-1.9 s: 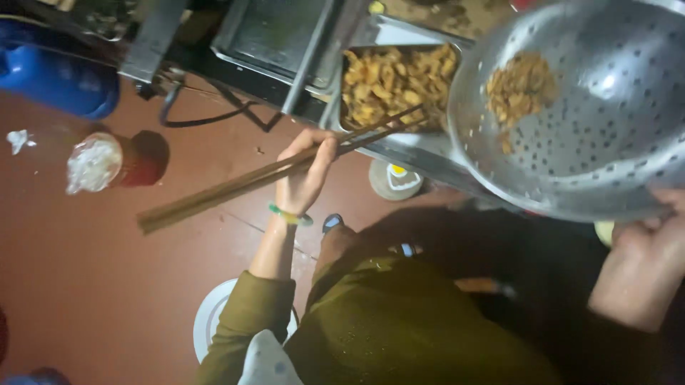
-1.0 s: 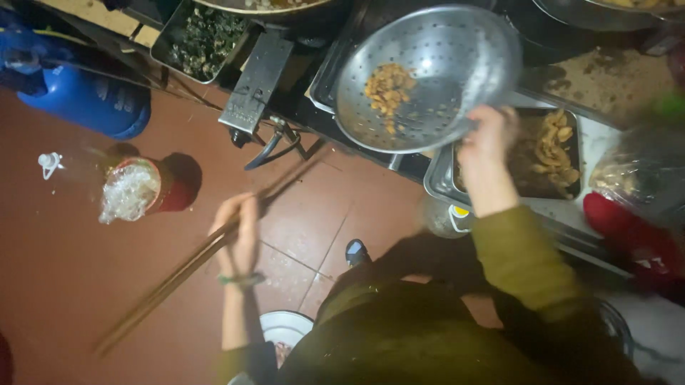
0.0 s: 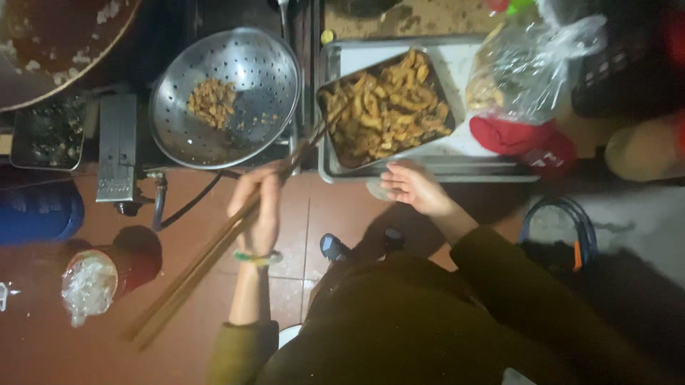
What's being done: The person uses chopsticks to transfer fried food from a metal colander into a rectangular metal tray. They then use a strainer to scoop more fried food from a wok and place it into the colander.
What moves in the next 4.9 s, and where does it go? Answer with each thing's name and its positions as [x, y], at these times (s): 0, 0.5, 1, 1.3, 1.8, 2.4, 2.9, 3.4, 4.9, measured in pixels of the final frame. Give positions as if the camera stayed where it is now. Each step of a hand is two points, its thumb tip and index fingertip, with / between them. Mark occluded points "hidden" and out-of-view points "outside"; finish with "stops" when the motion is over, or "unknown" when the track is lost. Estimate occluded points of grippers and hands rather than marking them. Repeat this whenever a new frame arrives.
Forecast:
long wooden chopsticks: [241, 221] [175, 210] [247, 145] [307, 140] [317, 144] [305, 101] [310, 123] stops
left hand: [274, 172]/[274, 166] [176, 181]/[179, 163] [266, 128]/[270, 120] [315, 125]/[312, 122] [318, 158]/[300, 142] [318, 151]/[303, 147] outside outside outside
right hand: [388, 166]/[385, 168] outside/[510, 1] outside [345, 147]/[327, 169] [317, 184]/[307, 190] [439, 136]/[434, 133] [612, 18]/[610, 19] [568, 27]/[559, 27] outside

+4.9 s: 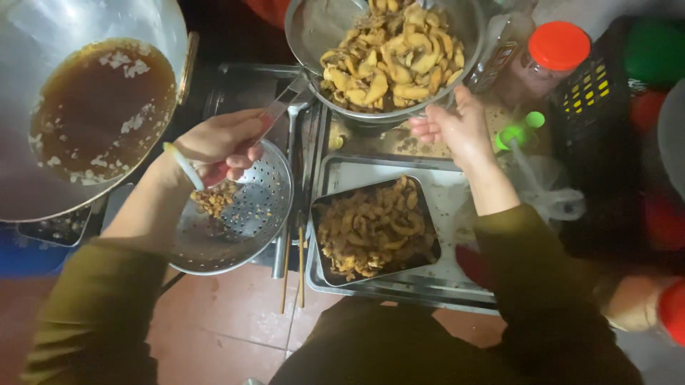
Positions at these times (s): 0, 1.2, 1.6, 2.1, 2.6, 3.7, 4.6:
small rectangular metal tray of fried food: [375, 230] [375, 230] [376, 226] [397, 234] stops
mesh strainer with red handle: [316, 66] [278, 139] [283, 212] [367, 235] [375, 223] [306, 53] [322, 21]
left hand: [262, 123]/[273, 115] [273, 153]/[283, 144] [243, 287]/[257, 293] [298, 342]/[300, 310] [290, 330]/[300, 296] [268, 110]/[278, 73] [243, 85]/[255, 75]
right hand: [431, 106]/[455, 87] [403, 269]/[393, 278] [399, 267]/[394, 275] [432, 255]/[430, 263] [428, 265]/[432, 260] [468, 181]/[471, 169] [457, 97]/[468, 80]

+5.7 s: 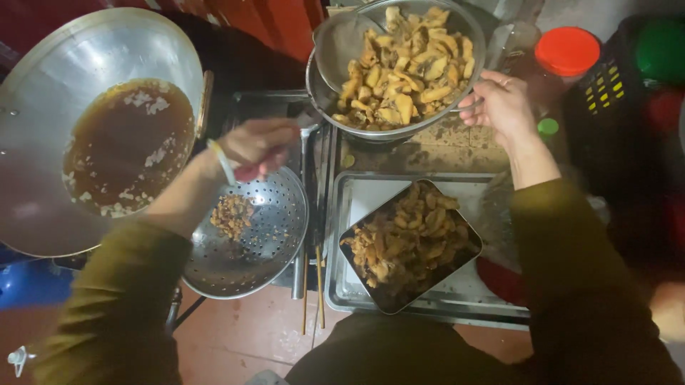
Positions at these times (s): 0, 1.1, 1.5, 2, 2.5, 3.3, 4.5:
small rectangular metal tray of fried food: [410, 246] [410, 246] [414, 250] [412, 243] [429, 257] [460, 192] [405, 90]
mesh strainer with red handle: [340, 73] [321, 139] [270, 212] [313, 246] [333, 251] [414, 189] [322, 59]
left hand: [289, 140]/[301, 138] [294, 183]/[303, 177] [255, 225]/[269, 215] [215, 372]/[239, 327] outside/[248, 343] [326, 360]/[339, 331] [271, 227]/[272, 193]
right hand: [478, 82]/[483, 73] [498, 238]/[491, 238] [433, 286]/[432, 278] [432, 282]/[436, 274] [471, 295]/[474, 292] [510, 229]/[508, 225] [453, 129]/[452, 128]

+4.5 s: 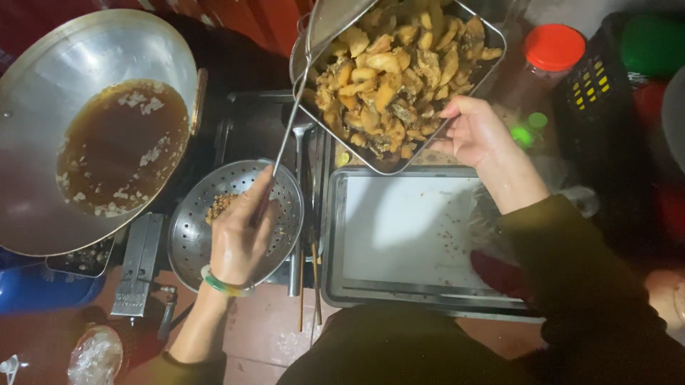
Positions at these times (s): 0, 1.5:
small rectangular metal tray of fried food: [398, 77] [495, 142]
mesh strainer with red handle: [319, 41] [351, 62]
left hand: [271, 206]/[272, 170] [327, 150]/[329, 149]
right hand: [445, 112]/[444, 113] [531, 193]/[517, 192]

